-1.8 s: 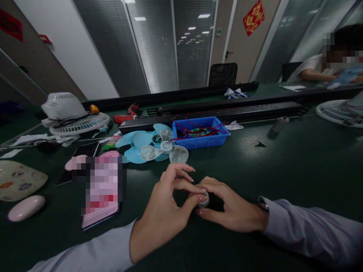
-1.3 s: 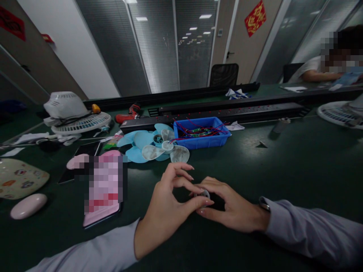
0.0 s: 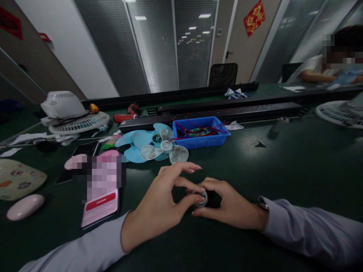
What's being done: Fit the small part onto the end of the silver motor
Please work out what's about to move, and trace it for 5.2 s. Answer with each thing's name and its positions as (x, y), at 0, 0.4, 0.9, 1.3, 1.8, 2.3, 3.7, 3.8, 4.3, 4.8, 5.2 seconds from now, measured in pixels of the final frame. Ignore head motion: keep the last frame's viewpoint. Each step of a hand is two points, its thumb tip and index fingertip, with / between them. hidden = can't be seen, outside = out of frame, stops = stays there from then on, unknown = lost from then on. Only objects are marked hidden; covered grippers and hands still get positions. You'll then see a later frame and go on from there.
left hand: (200, 195)/(201, 170) (196, 188)/(196, 177) (198, 192)/(203, 170) (202, 198)/(199, 167) (198, 194)/(196, 167) (198, 196)/(196, 165) (197, 190)/(203, 193) (200, 192)/(201, 191) (199, 191)/(195, 175) (172, 205)/(170, 189) (172, 197)/(172, 192)
right hand: (194, 217)/(195, 202) (193, 217)/(193, 200) (194, 216)/(196, 202) (194, 216)/(196, 203) (194, 217)/(193, 202) (194, 216)/(191, 198) (194, 215)/(196, 202) (194, 216)/(194, 200) (194, 216)/(195, 201) (194, 217)/(187, 194) (195, 217)/(187, 194)

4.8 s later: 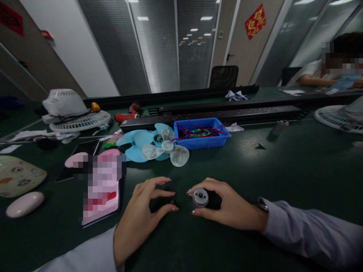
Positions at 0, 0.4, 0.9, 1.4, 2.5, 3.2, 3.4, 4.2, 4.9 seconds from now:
left hand: (172, 205)/(171, 189) (173, 197)/(173, 191) (198, 194)/(200, 187) (202, 210)/(189, 175) (203, 211)/(195, 180) (199, 206)/(196, 183) (199, 206)/(196, 184) (200, 206)/(200, 187) (203, 211)/(201, 189)
right hand: (195, 217)/(188, 194) (196, 216)/(188, 194) (195, 213)/(194, 201) (209, 202)/(195, 182) (199, 200)/(193, 195) (222, 200)/(215, 194) (222, 205)/(213, 187) (199, 193)/(196, 188) (200, 202)/(197, 188)

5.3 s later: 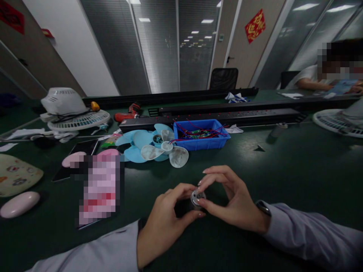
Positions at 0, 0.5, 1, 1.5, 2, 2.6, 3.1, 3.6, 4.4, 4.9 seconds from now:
right hand: (200, 201)/(202, 183) (198, 201)/(198, 191) (226, 206)/(224, 199) (226, 210)/(226, 202) (195, 203)/(196, 196) (199, 207)/(196, 176) (195, 200)/(193, 195) (229, 205)/(229, 198) (198, 202)/(198, 192) (200, 208)/(194, 188)

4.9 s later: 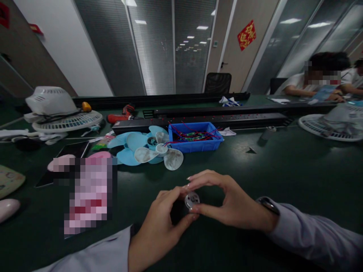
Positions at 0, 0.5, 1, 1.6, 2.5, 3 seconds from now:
right hand: (194, 211)/(187, 190) (192, 209)/(195, 188) (190, 203)/(190, 200) (227, 211)/(227, 203) (193, 204)/(195, 198) (193, 213)/(200, 200)

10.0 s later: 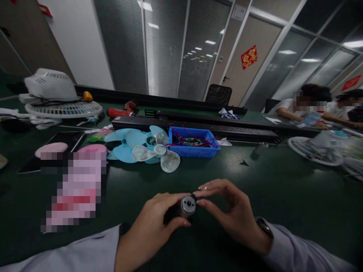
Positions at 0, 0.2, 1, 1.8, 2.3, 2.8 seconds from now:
small black part: (194, 197) (189, 202) stops
left hand: (187, 220)/(193, 199) (188, 222)/(194, 201) (188, 221)/(195, 201) (190, 225)/(194, 202) (189, 222)/(194, 200) (154, 209)/(170, 180)
right hand: (201, 202)/(202, 192) (191, 206)/(192, 197) (190, 208)/(196, 199) (193, 212)/(193, 199) (193, 213)/(195, 205) (185, 222)/(183, 198)

